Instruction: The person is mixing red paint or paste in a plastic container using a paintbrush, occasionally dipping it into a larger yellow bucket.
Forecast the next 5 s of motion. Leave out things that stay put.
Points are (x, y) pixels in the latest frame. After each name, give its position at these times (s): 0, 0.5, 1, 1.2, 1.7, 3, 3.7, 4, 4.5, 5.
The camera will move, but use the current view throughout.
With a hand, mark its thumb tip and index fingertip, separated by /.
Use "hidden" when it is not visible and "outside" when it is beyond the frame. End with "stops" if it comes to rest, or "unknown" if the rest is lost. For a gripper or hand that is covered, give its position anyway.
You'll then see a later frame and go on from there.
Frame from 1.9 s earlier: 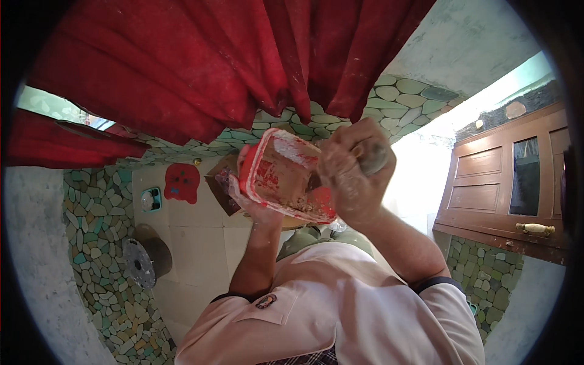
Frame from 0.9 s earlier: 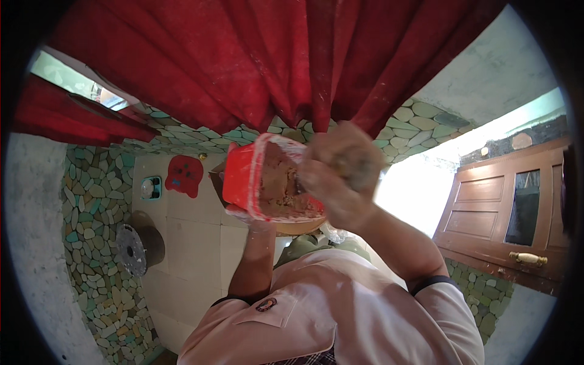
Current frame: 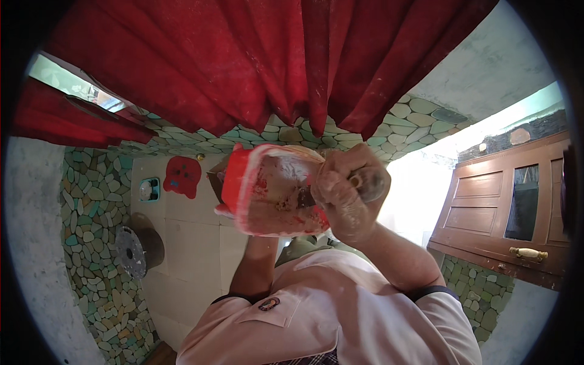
red plastic container: (275, 179) (272, 193) (294, 182) (291, 181) (271, 182) (330, 193) (332, 200) (332, 197) (327, 202) (287, 201)
wooden-handled putty knife: (336, 190) (350, 204) (391, 182) (395, 183) (387, 203) (463, 199) (432, 198) (418, 186) (393, 187) (358, 201)
right hand: (328, 176)/(342, 180) (365, 211)/(377, 206) (412, 169)/(418, 175) (418, 171)/(422, 174) (428, 183)/(415, 179) (484, 202)/(473, 195) (422, 216)/(422, 208) (411, 199)/(406, 195) (388, 196)/(386, 193) (376, 212)/(375, 189)

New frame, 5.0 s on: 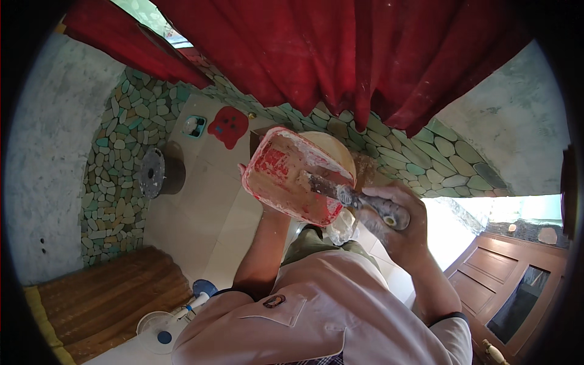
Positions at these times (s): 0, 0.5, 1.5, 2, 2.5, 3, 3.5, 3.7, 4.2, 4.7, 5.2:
red plastic container: (296, 175) (289, 170) (287, 152) (297, 152) (295, 150) (286, 149) (259, 175) (256, 185) (254, 202) (257, 201) (261, 200)
wooden-handled putty knife: (349, 196) (332, 204) (321, 186) (316, 171) (310, 167) (325, 169) (330, 180) (324, 189) (327, 190) (320, 192) (319, 176)
left hand: (283, 164)/(282, 140) (256, 158)/(272, 130) (220, 155)/(257, 116) (228, 155)/(258, 116) (279, 171)/(251, 129) (231, 149)/(256, 131) (233, 169)/(252, 158) (242, 179)/(259, 171) (251, 192)/(268, 182) (251, 191)/(267, 184) (249, 191)/(264, 185)
right hand: (360, 215)/(370, 194) (350, 223)/(356, 198) (333, 200)/(332, 175) (326, 188)/(328, 165) (323, 173)/(316, 161) (333, 186)/(332, 172) (334, 184)/(334, 188) (323, 182)/(324, 192) (319, 198)/(323, 198) (316, 188)/(319, 191) (322, 179)/(321, 185)

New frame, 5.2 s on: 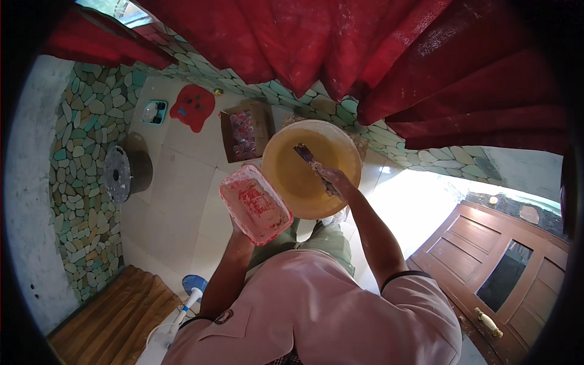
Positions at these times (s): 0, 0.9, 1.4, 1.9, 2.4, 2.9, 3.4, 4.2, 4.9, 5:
red plastic container: (255, 204) (292, 178) (288, 164) (310, 163) (314, 168) (312, 180) (304, 154) (319, 177) (318, 199) (317, 192)
wooden-handled putty knife: (316, 166) (323, 219) (324, 214) (386, 212) (392, 222) (391, 224) (392, 220) (398, 253) (336, 313) (355, 308)
left hand: (240, 195)/(256, 185) (231, 158)/(272, 136) (234, 152)/(269, 126) (312, 169)/(298, 139) (321, 176)/(305, 146) (320, 185)/(311, 154) (286, 140)/(294, 132) (289, 145)/(321, 138) (279, 151)/(332, 137) (283, 150)/(318, 131)
right hand: (321, 170)/(319, 176) (331, 236)/(331, 218) (340, 240)/(344, 219) (392, 235)/(397, 225) (398, 246)/(402, 235) (399, 248)/(402, 235) (398, 243)/(408, 230) (438, 268)/(417, 232) outside/(338, 319) outside/(353, 317)

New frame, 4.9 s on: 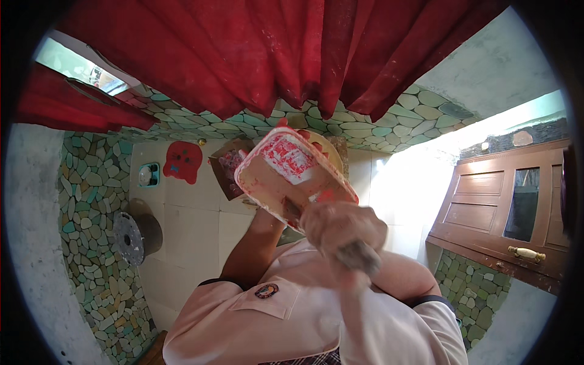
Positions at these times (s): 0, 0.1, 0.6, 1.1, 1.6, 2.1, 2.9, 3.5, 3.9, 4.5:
red plastic container: (296, 178) (296, 178) (297, 175) (304, 172) (299, 177) (313, 171) (306, 164) (290, 164) (291, 156) (293, 163)
wooden-handled putty knife: (319, 233) (332, 221) (367, 237) (350, 204) (349, 197) (363, 183) (363, 166) (348, 182) (340, 182) (343, 187)
left hand: (253, 150)/(287, 126) (258, 152)/(281, 130) (264, 150)/(278, 129) (264, 163)/(292, 141) (252, 157)/(284, 138) (258, 153)/(304, 132) (245, 166)/(264, 131) (226, 169)/(248, 124) (230, 158)/(244, 112) (234, 178)/(236, 125)
right hand: (365, 302)/(331, 248) (377, 284)/(343, 241) (425, 287)/(375, 251) (395, 232)/(360, 214) (400, 227)/(360, 209) (420, 231)/(375, 198) (426, 161)/(394, 161) (362, 201)/(362, 174) (346, 201)/(347, 175) (359, 212)/(357, 180)

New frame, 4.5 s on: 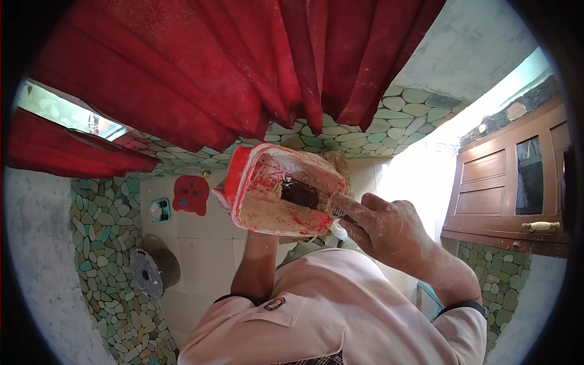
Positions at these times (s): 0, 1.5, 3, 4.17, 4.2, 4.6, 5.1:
red plastic container: (285, 189) (288, 193) (321, 187) (338, 195) (339, 199) stops
wooden-handled putty knife: (332, 205) (315, 200) (374, 198) (383, 169) (370, 170) (374, 179) (374, 185)
left hand: (232, 211)/(228, 161) (255, 221)/(227, 177) (270, 165)/(312, 154) (293, 168)/(330, 160) (294, 169)/(330, 160) (292, 167)/(330, 161) (287, 167)/(332, 158)
right hand: (350, 226)/(344, 196) (331, 212)/(322, 191) (377, 168)/(382, 164) (362, 149)/(376, 153) (359, 150)/(371, 154) (366, 159)/(377, 160) (368, 167)/(380, 171)

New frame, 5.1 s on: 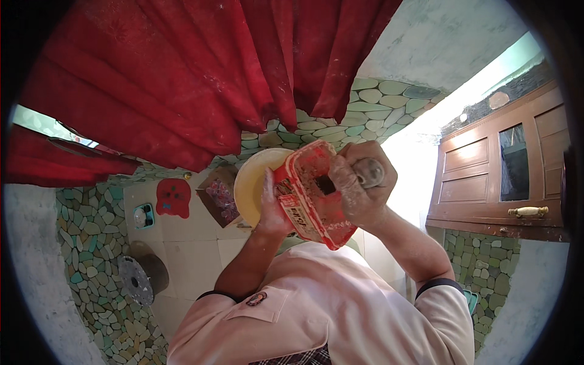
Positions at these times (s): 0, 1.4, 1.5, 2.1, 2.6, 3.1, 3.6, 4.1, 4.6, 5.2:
red plastic container: (316, 194) (304, 211) (302, 211) (299, 224) (297, 232) (308, 230) (298, 172) (298, 169) (312, 182) (320, 186)
wooden-handled putty knife: (345, 179) (353, 155) (342, 157) (376, 167) (344, 164) (346, 164) (358, 196) (391, 159) (359, 163) (376, 166)
left hand: (260, 165)/(305, 153) (298, 183)/(339, 184) (307, 181)/(349, 189) (328, 185)/(346, 235) unknown
right hand: (338, 161)/(350, 165) (429, 159)/(360, 145) (386, 144)/(350, 146) (468, 147)/(419, 138) (329, 185)/(325, 172) (336, 183)/(329, 175) (349, 160)/(344, 161) (415, 116)/(412, 130) (341, 139)/(343, 149) (365, 136)/(366, 150)

